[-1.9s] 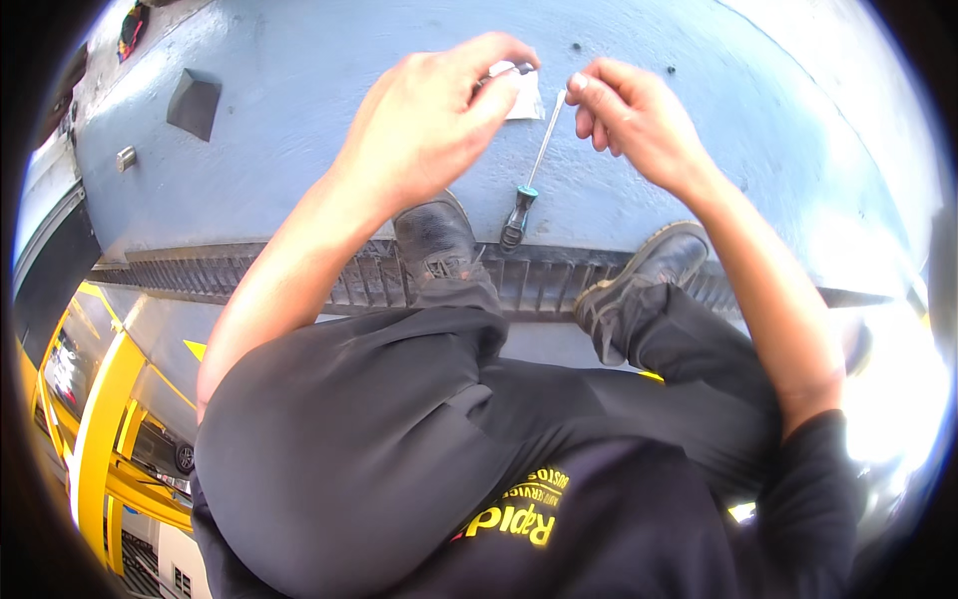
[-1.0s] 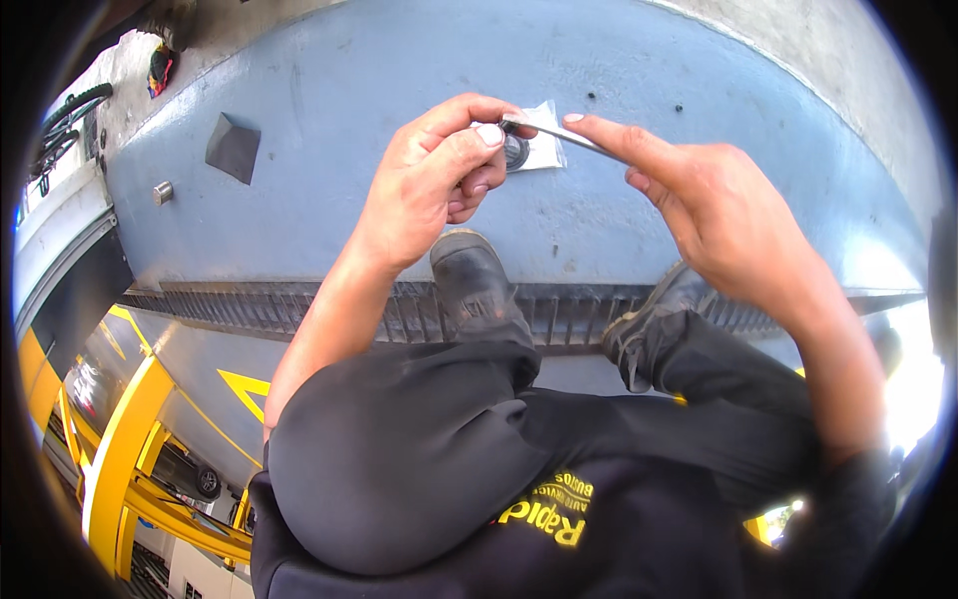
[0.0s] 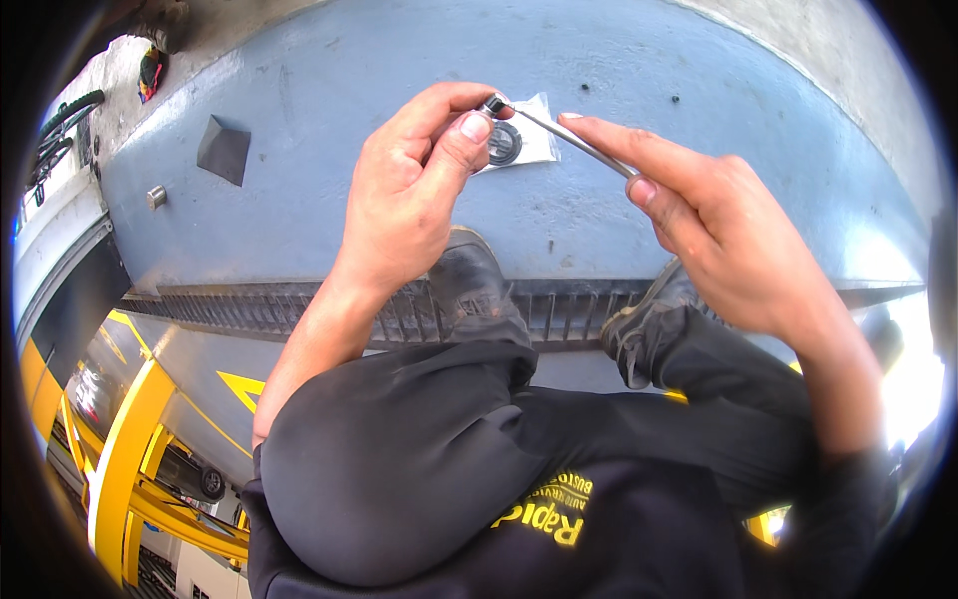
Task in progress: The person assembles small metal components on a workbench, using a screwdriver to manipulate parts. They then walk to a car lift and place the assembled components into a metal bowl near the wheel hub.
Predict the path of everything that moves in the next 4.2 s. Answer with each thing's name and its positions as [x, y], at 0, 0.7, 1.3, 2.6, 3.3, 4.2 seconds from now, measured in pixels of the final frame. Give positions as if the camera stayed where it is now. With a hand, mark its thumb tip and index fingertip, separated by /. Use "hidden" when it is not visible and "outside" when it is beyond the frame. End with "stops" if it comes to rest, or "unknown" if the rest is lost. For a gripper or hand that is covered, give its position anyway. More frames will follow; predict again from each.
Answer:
screwdriver with black and teal handle: [636, 177] [640, 183] [654, 190] [675, 207] [670, 246] hidden
metal guide pin with black rubber bushing: [472, 127] [483, 133] [494, 138] [522, 151] [564, 216] [596, 234]
left hand: [485, 116]/[502, 108] [494, 129]/[506, 120] [513, 133]/[516, 116] [520, 160]/[530, 139] [556, 230]/[565, 210] [595, 255]/[588, 226]
right hand: [648, 181]/[578, 119] [646, 187]/[582, 128] [657, 189]/[593, 143] [663, 200]/[614, 183] [614, 216]/[633, 227] [616, 232]/[642, 261]

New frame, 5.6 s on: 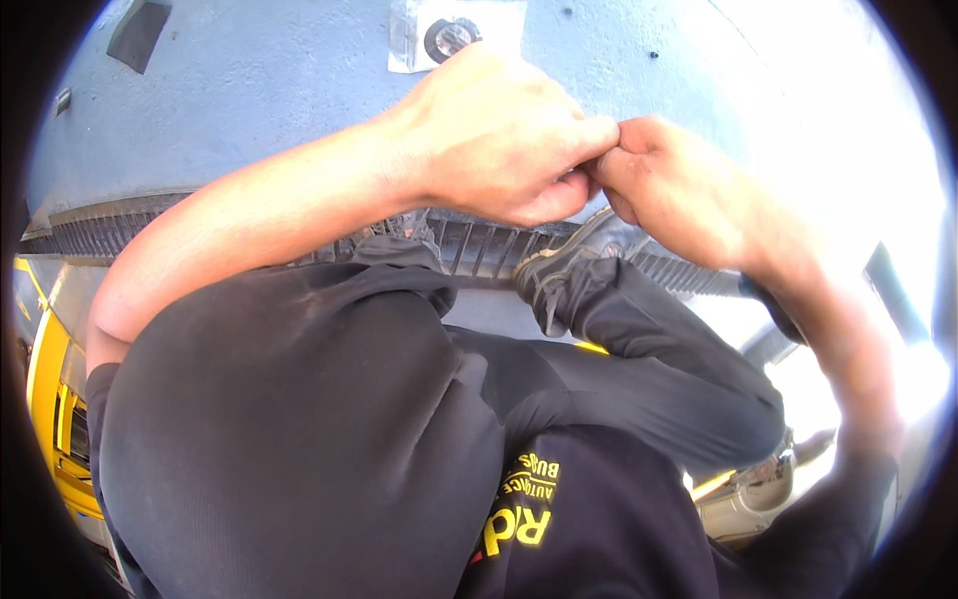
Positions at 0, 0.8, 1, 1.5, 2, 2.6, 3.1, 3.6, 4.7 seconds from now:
screwdriver with black and teal handle: [711, 252] [723, 274] [724, 284] [733, 271] [728, 255] [701, 252] [691, 238] [678, 232] hidden
metal guide pin with black rubber bushing: hidden hidden hidden [583, 190] [586, 176] hidden hidden hidden [580, 94]
left hand: [567, 171]/[565, 147] [560, 185]/[584, 163] [563, 191]/[582, 173] [563, 186]/[583, 175] [568, 179]/[587, 161] [555, 201]/[549, 166] [570, 167]/[575, 150] [551, 135]/[550, 135] [569, 103]/[571, 89]
right hand: [606, 163]/[614, 192] [625, 184]/[600, 141] [622, 193]/[591, 133] [636, 192]/[598, 141] [631, 173]/[596, 116] [613, 184]/[577, 145] [608, 180]/[583, 180] [597, 176]/[567, 179] [618, 110]/[619, 107]

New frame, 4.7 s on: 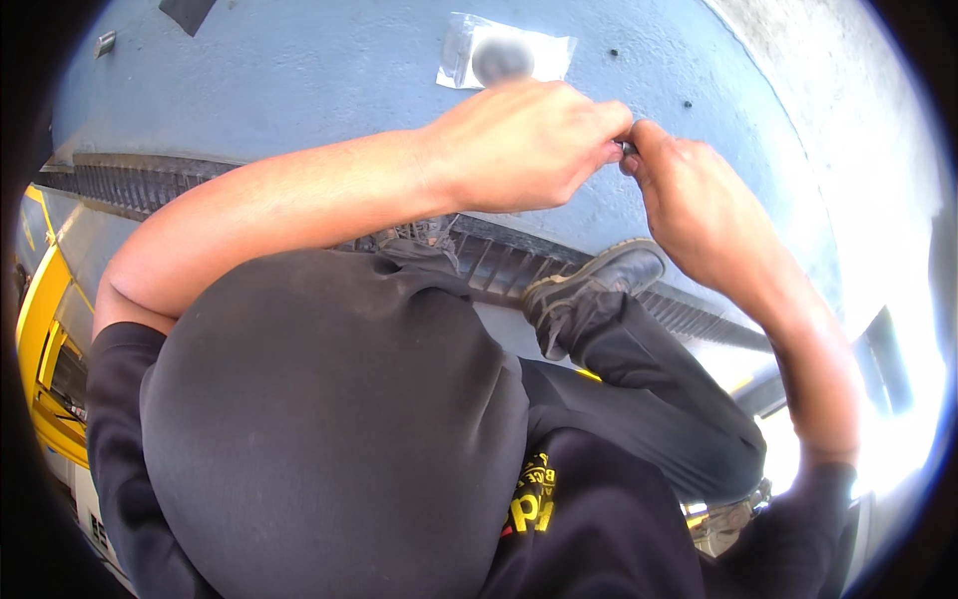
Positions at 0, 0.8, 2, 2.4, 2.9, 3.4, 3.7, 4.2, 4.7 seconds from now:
screwdriver with black and teal handle: hidden [752, 199] hidden [600, 158] stops
metal guide pin with black rubber bushing: [617, 147] [584, 141] [580, 59] [616, 79] [652, 37] [674, 13] [770, 24] [773, 164] [765, 203]
left hand: [605, 154]/[609, 140] [609, 123]/[613, 141] [584, 26]/[603, 61] [634, 83]/[632, 67] [618, 139]/[596, 140] outside/[711, 4] [797, 1]/[791, 13] [749, 131]/[734, 122] [708, 159]/[722, 147]
right hand: [648, 166]/[649, 163] [634, 134]/[638, 125] [641, 68]/[657, 25] [616, 70]/[622, 60] [670, 197]/[652, 170] [664, 36]/[635, 39] [773, 31]/[736, 25] [793, 191]/[772, 215] [786, 226]/[773, 268]

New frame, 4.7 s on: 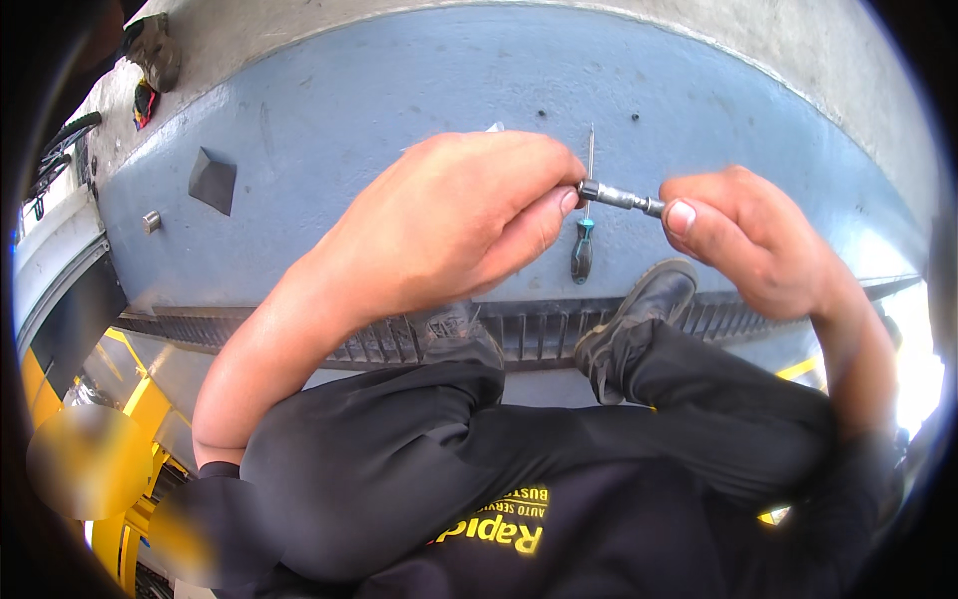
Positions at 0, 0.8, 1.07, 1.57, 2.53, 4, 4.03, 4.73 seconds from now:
metal guide pin with black rubber bushing: [636, 202] [651, 282] [659, 239] [644, 206] hidden outside outside outside
left hand: [551, 203]/[565, 182] [342, 257]/[358, 274] [280, 401]/[287, 397] [276, 497]/[268, 454] unknown
right hand: [665, 211]/[700, 253] [677, 288]/[697, 292] [686, 255]/[687, 241] [675, 221]/[678, 205] unknown

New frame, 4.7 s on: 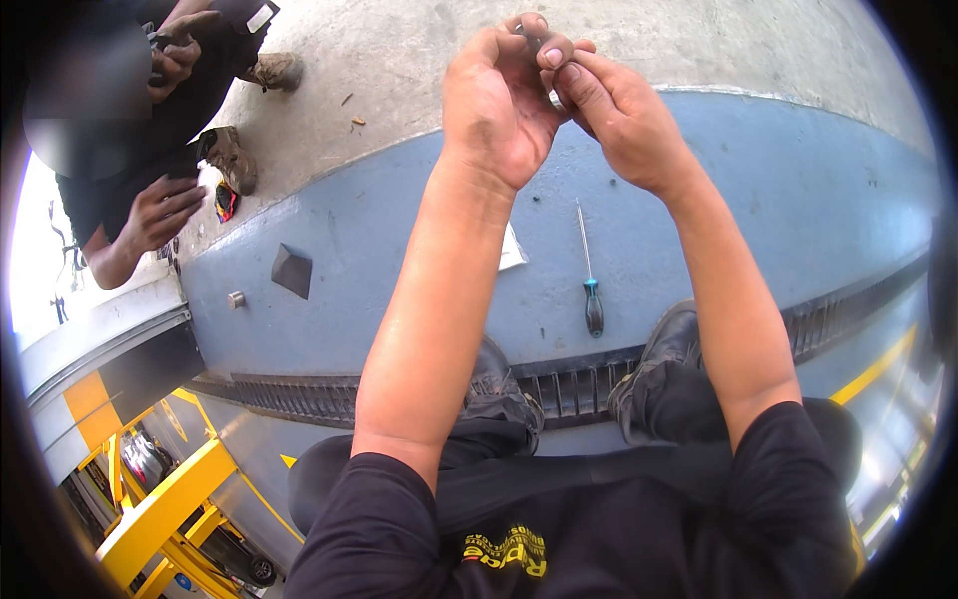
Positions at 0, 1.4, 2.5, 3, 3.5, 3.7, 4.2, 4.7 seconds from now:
metal guide pin with black rubber bushing: [543, 63] [586, 75] outside outside [529, 2] [527, 8] [546, 52] [538, 70]
left hand: [512, 39]/[535, 37] [546, 36]/outside outside outside outside outside outside/[502, 17] [477, 16]/[493, 43]
right hand: [563, 68]/[543, 80] [603, 89]/[596, 91] [550, 31]/[513, 27] [558, 33]/[522, 31] [561, 52]/[523, 21] [562, 55]/[527, 29] [573, 65]/[535, 62] [578, 71]/[538, 106]

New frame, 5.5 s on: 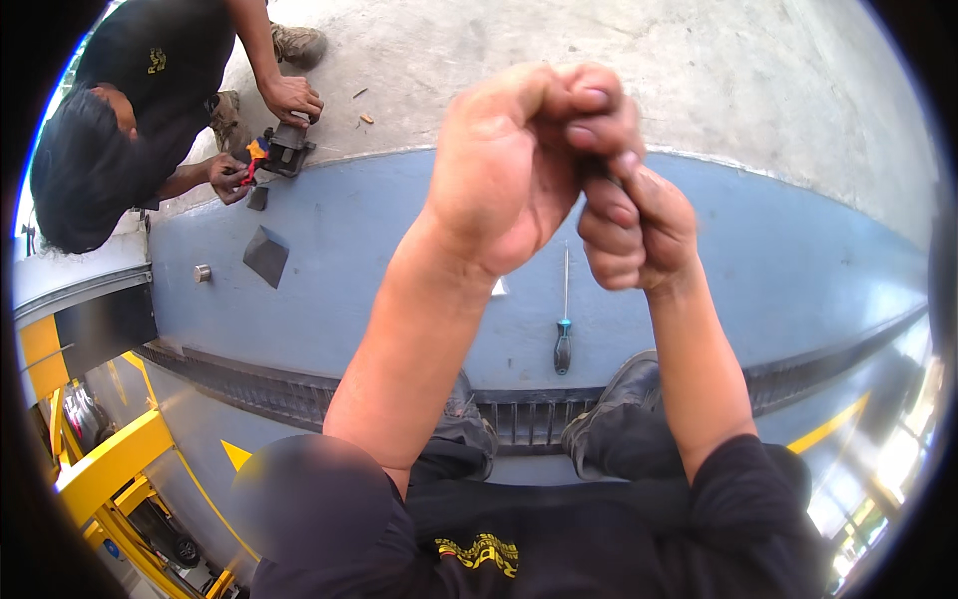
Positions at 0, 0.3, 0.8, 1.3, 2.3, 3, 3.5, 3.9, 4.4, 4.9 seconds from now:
metal guide pin with black rubber bushing: [591, 162] [552, 124] [572, 132] [566, 118] [549, 134] [532, 130] [534, 125] [510, 117] [557, 111] [558, 89]
left hand: [554, 75]/[557, 108] [482, 67]/[491, 73] [492, 77]/[513, 89] [508, 79]/[557, 102] [502, 85]/[522, 108] [489, 98]/[507, 103] [480, 97]/[498, 97] [449, 89]/[463, 87] [503, 92]/[533, 97] [509, 74]/[585, 80]
right hand: [628, 153]/[619, 214] [554, 139]/[567, 134] [602, 116]/[593, 180] [602, 110]/[604, 177] [565, 148]/[554, 143] [557, 133]/[546, 116] [558, 133]/[540, 108] [529, 118]/[522, 129] [587, 102]/[587, 159] [595, 86]/[582, 147]

